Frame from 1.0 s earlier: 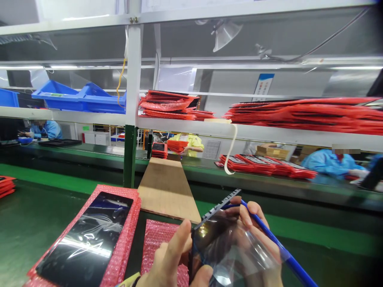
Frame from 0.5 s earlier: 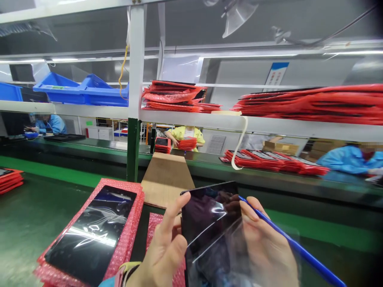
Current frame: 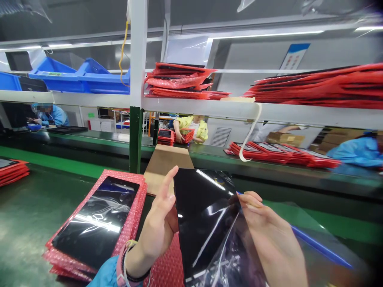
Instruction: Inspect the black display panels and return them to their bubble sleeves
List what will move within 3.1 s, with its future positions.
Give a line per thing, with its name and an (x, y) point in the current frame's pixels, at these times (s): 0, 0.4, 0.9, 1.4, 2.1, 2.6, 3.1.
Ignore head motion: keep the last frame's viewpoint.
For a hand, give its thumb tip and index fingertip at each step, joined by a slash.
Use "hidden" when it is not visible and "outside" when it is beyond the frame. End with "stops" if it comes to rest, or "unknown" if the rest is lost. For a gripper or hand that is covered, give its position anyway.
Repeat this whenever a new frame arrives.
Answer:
black display panel with clear film: (214, 239) (210, 239) (208, 239) (217, 249) (194, 265) (181, 268) (161, 264)
pink bubble sleeve: (168, 267) (168, 267) (168, 267) (168, 267) (168, 267) (168, 267) outside
blue pen: (302, 236) (302, 236) (295, 232) (314, 245) (240, 250) (215, 254) (231, 278)
left hand: (175, 193)/(175, 169) (178, 191)/(172, 167) (174, 188)/(170, 167) (178, 188)/(177, 171) (168, 224)/(156, 208) (160, 248)/(156, 245) (154, 240)/(153, 215)
right hand: (246, 207)/(261, 203) (248, 207)/(258, 202) (241, 201)/(254, 200) (252, 202)/(258, 198) (217, 221)/(217, 225) (202, 232)/(200, 232) (207, 248)/(203, 246)

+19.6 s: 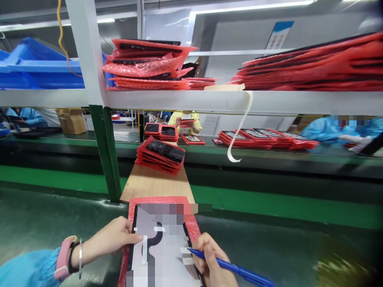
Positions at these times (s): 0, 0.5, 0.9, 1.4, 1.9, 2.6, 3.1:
blue pen: (232, 268) (255, 264) (278, 247) (261, 249) (269, 252) (230, 240) (237, 246)
black display panel with clear film: (162, 251) (157, 232) (194, 200) (189, 194) (184, 197) (162, 177) (161, 180)
left hand: (145, 237)/(130, 237) (147, 198)/(148, 190) (185, 221)/(201, 213) (154, 198)/(158, 203) (136, 177)/(136, 178) (117, 176)/(116, 181) (115, 173)/(115, 177)
right hand: (207, 238)/(198, 253) (223, 227)/(211, 224) (245, 221)/(211, 203) (226, 229)/(207, 205) (239, 215)/(208, 198) (206, 229)/(211, 192) (207, 247)/(209, 197)

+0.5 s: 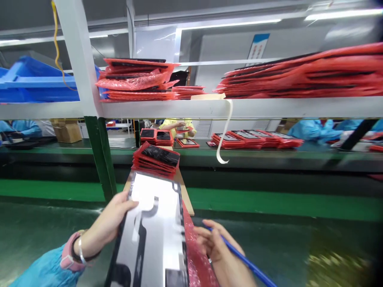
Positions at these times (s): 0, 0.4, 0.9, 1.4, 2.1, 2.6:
blue pen: (242, 259) (256, 239) (245, 243) (250, 245) (217, 237) (222, 241)
black display panel with clear film: (153, 235) (186, 202) (182, 197) (177, 200) (156, 182) (155, 185)
left hand: (142, 203)/(144, 195) (177, 222)/(191, 213) (149, 202)/(152, 206) (131, 183)/(131, 184) (114, 182)/(113, 188) (111, 180)/(112, 184)
right hand: (213, 226)/(204, 225) (228, 217)/(201, 204) (215, 228)/(199, 207) (224, 213)/(199, 200) (196, 229)/(201, 194) (196, 244)/(199, 198)

